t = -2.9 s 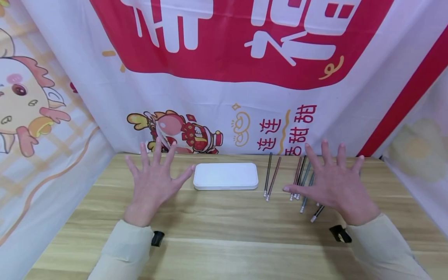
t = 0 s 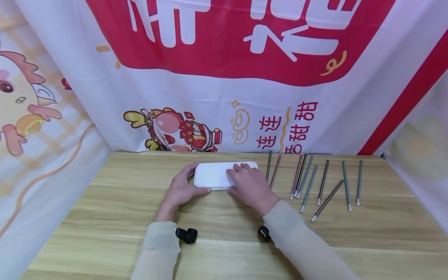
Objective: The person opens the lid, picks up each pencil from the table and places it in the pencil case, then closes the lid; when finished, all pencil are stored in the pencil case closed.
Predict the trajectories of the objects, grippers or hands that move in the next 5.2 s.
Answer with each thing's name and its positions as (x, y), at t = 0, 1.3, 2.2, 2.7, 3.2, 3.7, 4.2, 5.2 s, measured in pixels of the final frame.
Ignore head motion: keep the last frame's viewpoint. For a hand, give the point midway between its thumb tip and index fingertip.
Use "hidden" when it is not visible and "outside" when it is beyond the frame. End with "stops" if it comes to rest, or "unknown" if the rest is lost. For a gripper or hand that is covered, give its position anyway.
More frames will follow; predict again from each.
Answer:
white hinged pencil case: (224, 176) (225, 175) (225, 175) (227, 174) (228, 174) (228, 168) stops
right hand: (224, 181) (219, 184) (227, 180) (249, 169) (248, 161) (252, 149) (252, 147) (254, 151)

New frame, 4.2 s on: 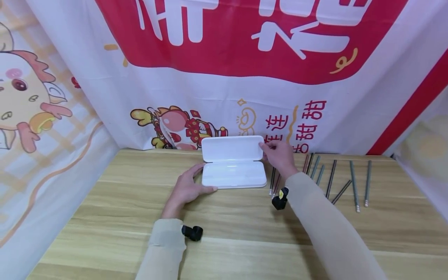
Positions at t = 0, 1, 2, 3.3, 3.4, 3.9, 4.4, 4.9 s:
right hand: (258, 146) (260, 150) (325, 186) (365, 200) stops

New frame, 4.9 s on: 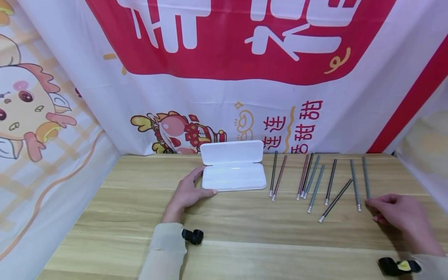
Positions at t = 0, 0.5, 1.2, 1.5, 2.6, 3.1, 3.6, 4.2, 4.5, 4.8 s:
teal pencil: (366, 179) (361, 179) (366, 176) (372, 166) (295, 172) (255, 173) (234, 175) (232, 178) (233, 179) hidden
right hand: (367, 202) (368, 204) (381, 196) (384, 190) (321, 182) (279, 172) (255, 170) (253, 172) (255, 170) (269, 169)

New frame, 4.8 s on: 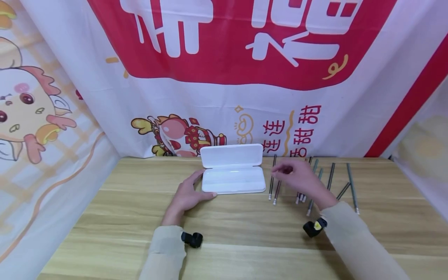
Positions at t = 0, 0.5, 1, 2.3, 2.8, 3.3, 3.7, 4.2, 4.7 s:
teal pencil: (353, 188) (353, 188) (353, 188) (350, 187) (346, 187) (345, 186) (348, 186) (359, 180) (365, 173)
right hand: (269, 172) (313, 189) (345, 200) (351, 204) (350, 205) (352, 207) (354, 205) (357, 197) (360, 191)

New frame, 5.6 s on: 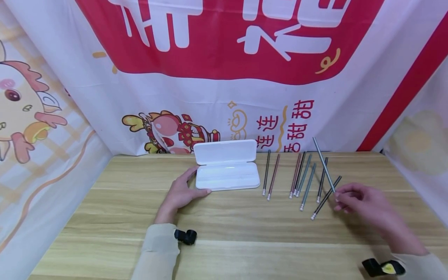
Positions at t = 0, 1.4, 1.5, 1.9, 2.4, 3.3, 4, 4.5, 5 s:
teal pencil: (325, 166) (255, 169) (251, 168) (237, 171) (229, 173) (224, 175) stops
right hand: (331, 192) (280, 174) (275, 172) (259, 169) (250, 168) (245, 171) (252, 167) (275, 174) (298, 187)

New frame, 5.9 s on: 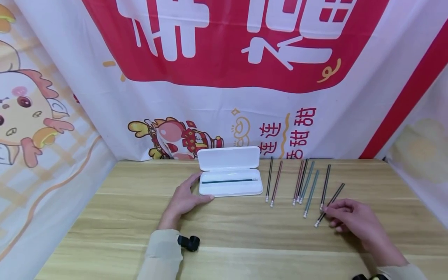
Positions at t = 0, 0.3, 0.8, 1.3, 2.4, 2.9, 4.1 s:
black striped pencil: (330, 204) (328, 204) (329, 203) (330, 204) (342, 192) (342, 189) (328, 187)
right hand: (321, 208) (320, 210) (320, 212) (322, 218) (334, 205) (336, 201) (326, 201)

